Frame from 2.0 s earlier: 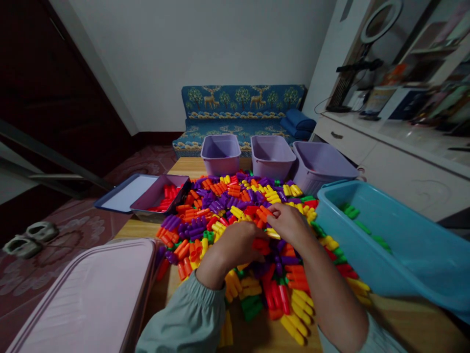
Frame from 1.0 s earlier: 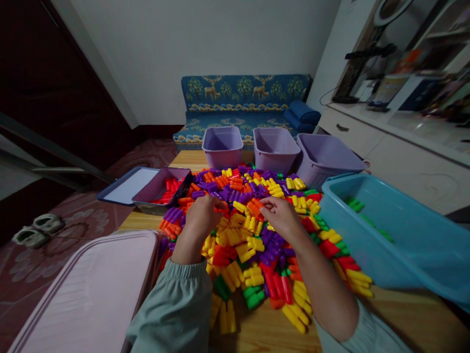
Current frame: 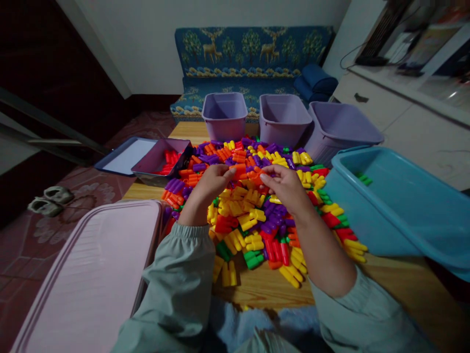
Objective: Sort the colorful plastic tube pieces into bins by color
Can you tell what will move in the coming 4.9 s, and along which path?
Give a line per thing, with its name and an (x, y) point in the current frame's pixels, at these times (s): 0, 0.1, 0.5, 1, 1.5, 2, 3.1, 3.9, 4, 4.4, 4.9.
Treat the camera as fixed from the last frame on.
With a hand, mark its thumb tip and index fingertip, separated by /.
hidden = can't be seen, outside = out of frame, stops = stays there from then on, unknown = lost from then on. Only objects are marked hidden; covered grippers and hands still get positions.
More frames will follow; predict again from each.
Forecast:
orange tube pieces: (254, 178) (257, 173) (248, 178) (251, 180) (278, 157) hidden hidden hidden hidden hidden hidden
left hand: (237, 171)/(236, 180) (238, 170)/(236, 181) (243, 184)/(238, 189) (245, 188)/(253, 186) (246, 188)/(248, 179) (248, 191)/(249, 180) (230, 166)/(230, 163) (252, 173)/(249, 174) (258, 180)/(255, 179) (255, 179)/(250, 181) (252, 177)/(248, 177)
right hand: (258, 175)/(259, 174) (261, 170)/(261, 170) (251, 178)/(250, 170) (254, 173)/(258, 169) (282, 151)/(279, 154) unknown

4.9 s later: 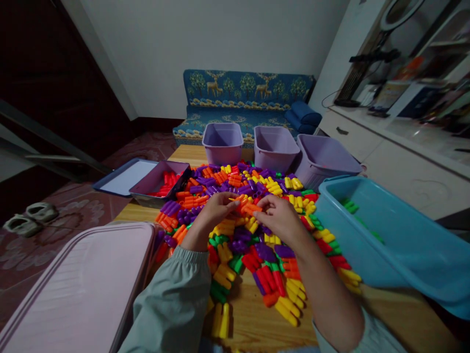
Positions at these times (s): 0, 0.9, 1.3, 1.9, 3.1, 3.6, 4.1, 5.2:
orange tube pieces: (247, 206) (261, 197) (256, 202) (268, 194) (319, 156) (322, 159) hidden hidden
left hand: (247, 202)/(243, 202) (248, 206)/(248, 194) (241, 204)/(247, 192) (240, 207)/(240, 193) (231, 198)/(235, 191) (236, 202)/(238, 196) (234, 205)/(234, 194) (233, 228)/(239, 211)
right hand: (254, 214)/(257, 211) (256, 201)/(261, 193) (248, 206)/(253, 199) (267, 196)/(271, 193) (321, 150)/(325, 148) (326, 153)/(324, 150) (255, 214)/(254, 203) (265, 328)/(244, 296)

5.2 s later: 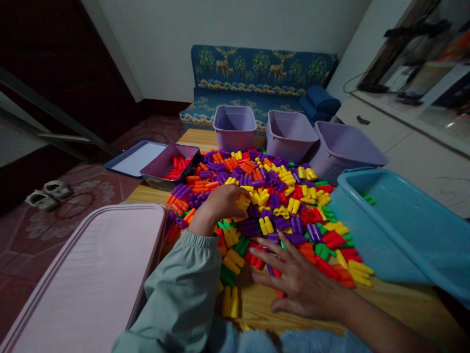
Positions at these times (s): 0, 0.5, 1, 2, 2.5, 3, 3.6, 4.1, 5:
red tube pieces: hidden hidden hidden (269, 190) (269, 190) (267, 189) (265, 188) (261, 185) (252, 188)
left hand: (243, 215)/(249, 198) (248, 204)/(250, 197) (246, 205)/(252, 195) (249, 225)/(258, 212) (241, 207)/(249, 205) (254, 225)/(260, 223) (253, 184)/(249, 178) (253, 168)/(260, 175) (244, 178)/(256, 175)
right hand: (273, 308)/(254, 278) (269, 219)/(270, 204) (264, 202)/(272, 183) (270, 222)/(265, 206) (283, 205)/(284, 199) (275, 197)/(260, 183) (266, 193)/(268, 183) (265, 185)/(266, 177) (274, 194)/(271, 178)

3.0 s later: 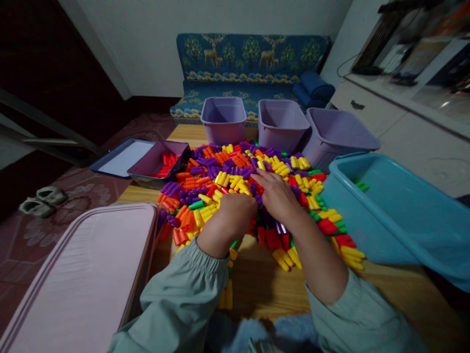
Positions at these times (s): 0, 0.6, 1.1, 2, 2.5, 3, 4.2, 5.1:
red tube pieces: (258, 181) (256, 180) (251, 177) (243, 181) (246, 180) (253, 178) (258, 173) (262, 168)
left hand: (245, 218)/(252, 216) (243, 177)/(240, 171) (241, 160)/(250, 167) (234, 171)/(247, 168) (244, 179)/(249, 172) (247, 180)/(251, 174) (223, 159)/(230, 149) (245, 169)/(234, 152)
right hand: (267, 189)/(251, 175) (258, 185)/(260, 174) (255, 177)/(256, 169) (266, 185)/(263, 170) (267, 184)/(262, 176) (256, 182)/(260, 177) (268, 169)/(269, 167) (265, 172)/(269, 165)

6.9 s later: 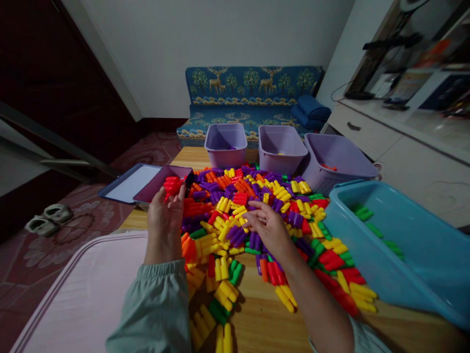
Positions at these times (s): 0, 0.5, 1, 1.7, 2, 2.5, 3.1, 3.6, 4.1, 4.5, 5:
red tube piece: hidden hidden hidden hidden hidden hidden (224, 216) (168, 191) (171, 188) hidden hidden
left hand: (166, 187)/(165, 185) (230, 197)/(228, 188) (243, 210)/(247, 200) (230, 200)/(232, 197) (250, 205)/(252, 191) (230, 204)/(232, 197) (225, 220)/(226, 213) (165, 189)/(160, 186) (162, 189)/(158, 189) (241, 197)/(243, 184) (241, 210)/(245, 196)
right hand: (246, 213)/(247, 205) (252, 212)/(251, 203) (253, 217)/(246, 205) (260, 211)/(253, 205) (257, 212)/(250, 207) (257, 212)/(251, 208) (257, 213)/(250, 210) (256, 214)/(249, 211) (256, 214)/(248, 212) (258, 212)/(251, 207) (259, 210)/(253, 201)

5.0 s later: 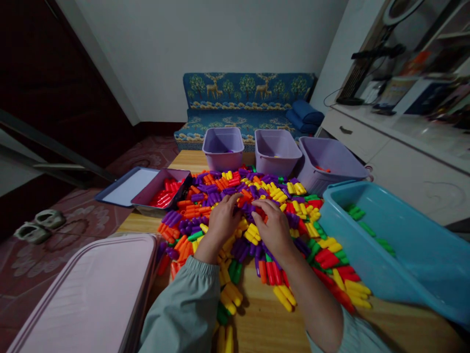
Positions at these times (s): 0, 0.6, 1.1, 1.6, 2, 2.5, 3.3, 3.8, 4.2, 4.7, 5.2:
orange tube pieces: (245, 197) (247, 197) (248, 198) (243, 204) (244, 198) (246, 199) (274, 153) (256, 178) (242, 198) stops
purple tube piece: hidden hidden hidden hidden hidden hidden hidden hidden (253, 209) (248, 209) (243, 209)
left hand: (239, 212)/(243, 197) (238, 211)/(242, 203) (235, 206)/(238, 200) (240, 208)/(238, 198) (244, 204)/(241, 194) (239, 199)/(238, 194) (246, 212)/(247, 205) (239, 210)/(243, 207) (232, 203)/(237, 197) (237, 214)/(241, 204) (237, 218)/(239, 205)
right hand: (257, 211)/(251, 203) (245, 196)/(244, 192) (254, 197)/(254, 196) (245, 201)/(244, 193) (243, 201)/(244, 193) (245, 203)/(246, 194) (271, 157)/(269, 156) unknown

